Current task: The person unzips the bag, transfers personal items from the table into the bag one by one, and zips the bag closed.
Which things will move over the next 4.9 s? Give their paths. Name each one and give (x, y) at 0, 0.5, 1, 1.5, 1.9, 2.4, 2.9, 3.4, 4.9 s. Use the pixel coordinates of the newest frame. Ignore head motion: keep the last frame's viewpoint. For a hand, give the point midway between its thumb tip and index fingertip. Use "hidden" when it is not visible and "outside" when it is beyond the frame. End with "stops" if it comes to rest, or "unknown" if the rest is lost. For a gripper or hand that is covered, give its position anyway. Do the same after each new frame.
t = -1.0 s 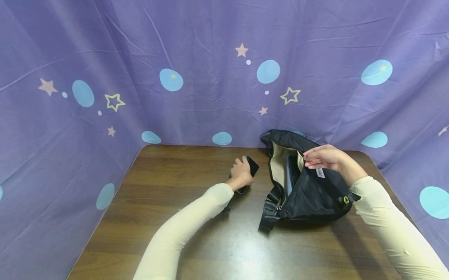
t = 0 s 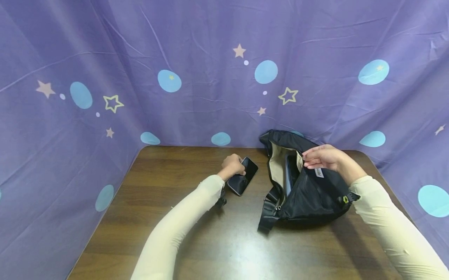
black smartphone: (243, 177) (242, 179) (242, 180) (242, 180) (241, 180) (248, 178) (258, 175) (265, 172) (280, 173)
left hand: (239, 170) (238, 170) (235, 171) (233, 171) (233, 170) (239, 168) (249, 165) (255, 162) (269, 163)

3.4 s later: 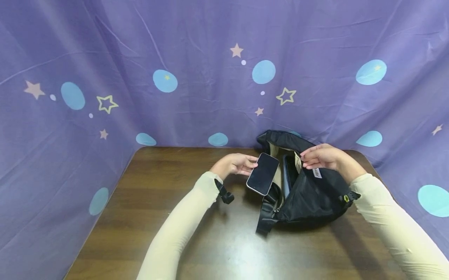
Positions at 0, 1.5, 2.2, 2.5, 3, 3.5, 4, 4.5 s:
black smartphone: (262, 173) (278, 174) (281, 176) (282, 176) (285, 176) (287, 174) stops
left hand: (253, 164) (267, 164) (269, 167) unknown

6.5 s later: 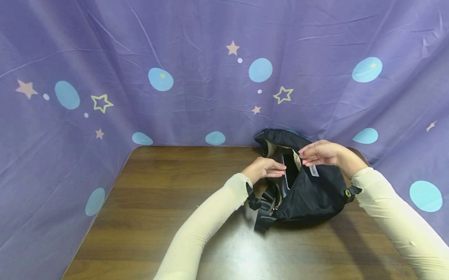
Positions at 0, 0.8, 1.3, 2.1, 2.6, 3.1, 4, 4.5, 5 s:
left hand: (280, 167) (283, 168) (284, 168) (283, 169) (274, 168) (267, 182) (277, 199) (276, 205) (276, 209)
right hand: (295, 156) (295, 156) (294, 156) (294, 156) (291, 157) (284, 159) (274, 163) (272, 163) (270, 138)

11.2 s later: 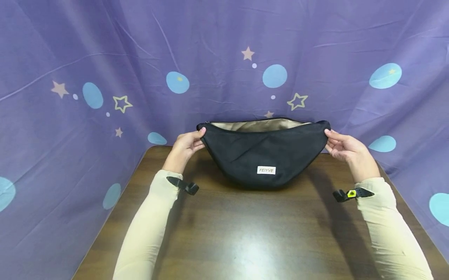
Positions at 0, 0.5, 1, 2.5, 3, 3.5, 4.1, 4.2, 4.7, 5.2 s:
black zippered sling bag: (264, 153) (262, 158) (262, 160) (259, 160) (257, 161) stops
left hand: (200, 131) (203, 135) (205, 138) (205, 138) (208, 139) (212, 141) (217, 145) stops

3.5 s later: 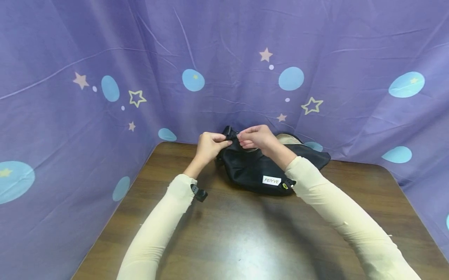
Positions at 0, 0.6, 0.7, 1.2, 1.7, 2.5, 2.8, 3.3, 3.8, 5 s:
left hand: (224, 141) (229, 145) (229, 145) (229, 147) (227, 144) (225, 138) (224, 138) (222, 136) (219, 135) (215, 138)
right hand: (234, 136) (236, 138) (236, 139) (238, 143) (236, 142) (236, 143) (236, 143) (234, 140) (235, 141) (245, 147)

